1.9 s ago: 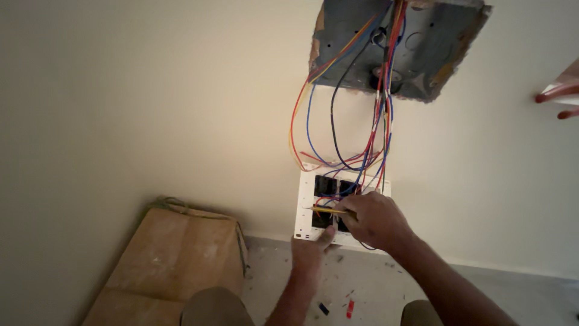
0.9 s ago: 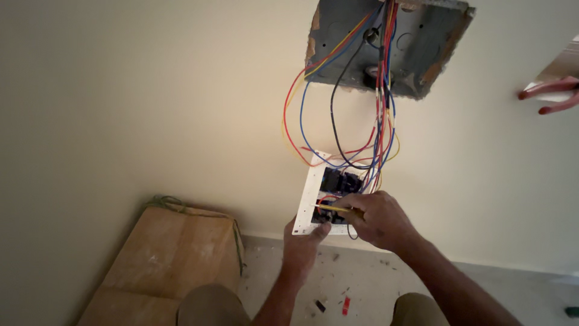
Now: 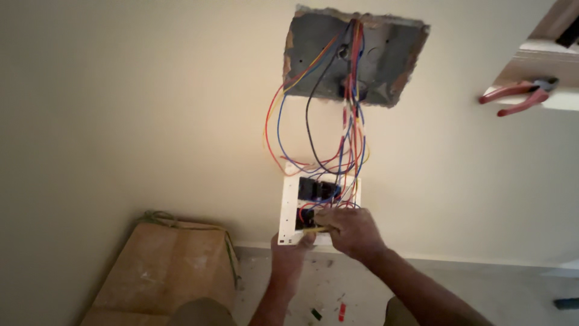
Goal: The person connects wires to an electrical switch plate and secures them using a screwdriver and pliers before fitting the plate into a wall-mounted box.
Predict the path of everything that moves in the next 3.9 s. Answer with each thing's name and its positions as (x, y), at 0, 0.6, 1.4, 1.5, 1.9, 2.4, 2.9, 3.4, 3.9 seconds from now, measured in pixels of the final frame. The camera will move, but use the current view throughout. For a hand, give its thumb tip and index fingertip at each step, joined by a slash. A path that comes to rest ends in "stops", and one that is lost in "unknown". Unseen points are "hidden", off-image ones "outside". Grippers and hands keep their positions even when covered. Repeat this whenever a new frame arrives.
yellow screwdriver: (326, 229) (328, 216) (325, 216) (325, 213) (318, 215) (320, 201) (315, 218) (321, 204) (316, 217)
left hand: (314, 233)/(310, 224) (320, 237)/(314, 226) (318, 239)/(314, 228) (317, 239)/(312, 228) (313, 236)/(311, 224) (311, 233)/(309, 226) (311, 238)/(306, 223) (298, 218)/(304, 215) (296, 217)/(304, 216)
right hand: (327, 222)/(316, 217) (323, 217)/(320, 210) (321, 218)/(319, 212) (322, 217)/(320, 212) (323, 218)/(316, 210) (317, 215)/(314, 206) (321, 219)/(312, 211) (318, 215)/(315, 206) (324, 217)/(313, 209)

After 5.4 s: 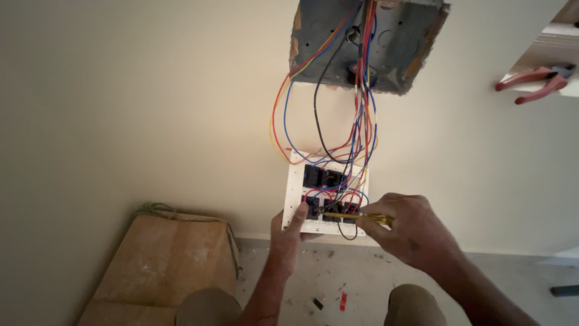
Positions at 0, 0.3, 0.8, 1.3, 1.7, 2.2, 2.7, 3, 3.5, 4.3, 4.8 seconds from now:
white switch plate: (326, 194) (326, 192) (325, 193) (326, 192) (325, 193) (324, 195) (325, 195) (322, 197) (322, 199) (298, 191) (297, 190)
yellow screwdriver: (360, 217) (354, 221) (342, 225) (343, 210) (352, 208) (322, 223) (324, 209) (321, 215) (324, 210) (343, 215) (339, 210)
left hand: (303, 205)/(312, 204) (303, 204)/(312, 204) (302, 206)/(311, 203) (302, 205)/(310, 203) (303, 205)/(312, 204) (303, 207)/(310, 209) (303, 209)/(312, 208) (303, 209)/(305, 208) (318, 218)/(309, 210) (307, 207)/(295, 199) (304, 209)/(290, 197)
right hand: (357, 222)/(360, 215) (354, 228)/(353, 219) (339, 240)/(343, 231) (346, 213)/(357, 213) (368, 213)/(358, 207) (329, 219)/(322, 206) (330, 208)/(321, 205) (323, 211)/(316, 209) (322, 208)/(328, 201) (347, 226)/(349, 219) (333, 213)/(337, 208)

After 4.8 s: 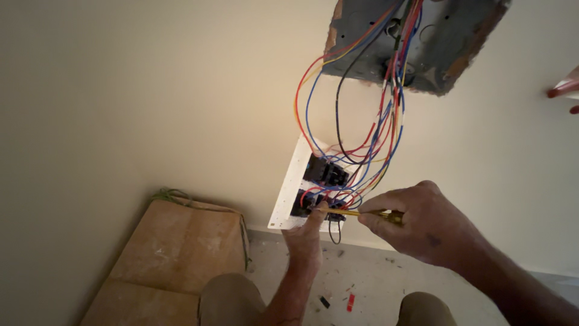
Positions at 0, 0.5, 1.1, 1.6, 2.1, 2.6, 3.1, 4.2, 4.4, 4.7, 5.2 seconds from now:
white switch plate: (316, 187) (323, 189) (323, 190) (325, 187) (327, 187) (331, 189) (334, 189) (323, 183) stops
yellow screwdriver: (365, 214) (360, 209) (357, 201) (353, 198) (358, 206) (362, 202) (365, 197) (364, 226) (369, 231) (366, 231) (365, 226)
left hand: (322, 207)/(308, 194) (327, 209)/(316, 195) (330, 209)/(320, 194) (330, 210)/(326, 197) (328, 208)/(324, 196) (334, 213)/(330, 198) (337, 215)/(332, 198) (330, 203)/(321, 192) stops
right hand: (359, 217)/(362, 212) (367, 217)/(356, 204) (365, 211)/(358, 197) (361, 206)/(360, 198) (365, 213)/(359, 204) (369, 206)/(364, 200) (374, 204)/(370, 194) (370, 242)/(368, 226) (365, 241)/(370, 226) (363, 242)/(371, 229) (359, 235)/(368, 218)

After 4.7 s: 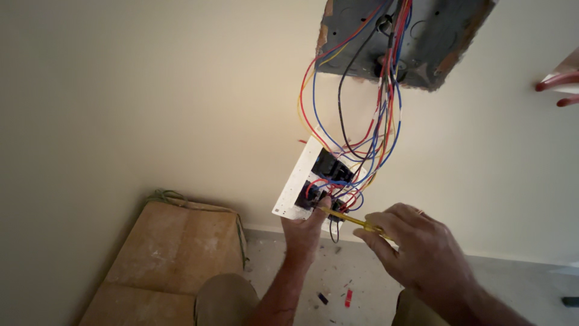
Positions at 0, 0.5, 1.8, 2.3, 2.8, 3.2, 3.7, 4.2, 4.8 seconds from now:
yellow screwdriver: (365, 224) (363, 219) (350, 213) (349, 212) (349, 214) (348, 213) (351, 215) (350, 217) (355, 222)
left hand: (327, 200)/(317, 188) (327, 198)/(317, 187) (318, 195)/(305, 183) (319, 195)/(306, 184) (316, 196)/(304, 186) (318, 197)/(303, 185) (320, 196)/(310, 188) (325, 200)/(314, 188) (328, 208)/(314, 193)
right hand: (361, 234)/(369, 221) (358, 228)/(366, 212) (346, 219)/(354, 209) (347, 214)/(364, 224) (350, 219)/(356, 216) (347, 217)/(358, 215) (348, 224)/(360, 218) (355, 234)/(360, 224) (361, 233)/(367, 227)

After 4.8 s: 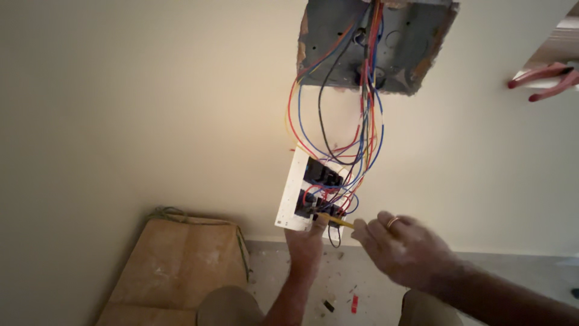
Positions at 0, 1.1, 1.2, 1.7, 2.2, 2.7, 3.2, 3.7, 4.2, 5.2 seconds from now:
white switch plate: (316, 192) (318, 196) (316, 198) (314, 189) (324, 198) (337, 200) (354, 209) (359, 214) (347, 207) (341, 221)
yellow screwdriver: (351, 225) (355, 225) (349, 224) (355, 222) (360, 208) (378, 231) (362, 212) (360, 222) (363, 251) (404, 188)
left hand: (325, 213)/(311, 199) (328, 216)/(315, 203) (329, 217)/(313, 202) (326, 211)/(315, 200) (330, 217)/(309, 195) (328, 221)/(320, 200) (347, 231)/(345, 214) (354, 245)/(348, 235) (333, 231)/(330, 226) (314, 234)/(315, 224)
right hand: (357, 236)/(363, 230) (359, 234)/(369, 227) (365, 239)/(362, 229) (358, 228)/(371, 236) (365, 217)/(376, 217) (375, 241)/(387, 235) (359, 231)/(366, 220) (369, 235)/(375, 238) (363, 261)/(364, 251) (387, 202)/(395, 194)

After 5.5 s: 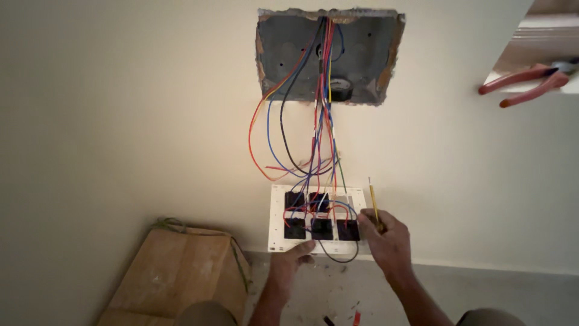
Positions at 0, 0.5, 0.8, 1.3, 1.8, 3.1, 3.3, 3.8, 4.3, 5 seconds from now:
yellow screwdriver: (375, 207) (355, 213) (281, 184) (268, 158) (271, 202) (318, 232) (319, 234) (316, 241) (316, 241) (259, 254)
red-handled pliers: (540, 80) (540, 80) (540, 80) (552, 77) (467, 134) (348, 253) (347, 253) (346, 254) (347, 254) (351, 261)
long black wire: (281, 119) (281, 119) (281, 119) (285, 116) (302, 123) (311, 131) (310, 134) (311, 138) (310, 135) (276, 149)
left hand: (312, 243)/(305, 233) (320, 245)/(320, 253) (291, 178)/(306, 184) (290, 166)/(295, 161) (286, 210)/(300, 202) (332, 231)/(332, 219) (335, 231)/(330, 225) (331, 236)/(330, 229) (324, 234)/(322, 231) (288, 233)/(303, 216)
right hand: (361, 218)/(364, 216) (353, 228)/(355, 210) (376, 184)/(362, 178) (538, 70)/(506, 91) (481, 158)/(455, 142) (345, 267)/(337, 271) (343, 265)/(338, 269) (347, 267)/(337, 263) (344, 267)/(342, 268) (359, 257)/(335, 264)

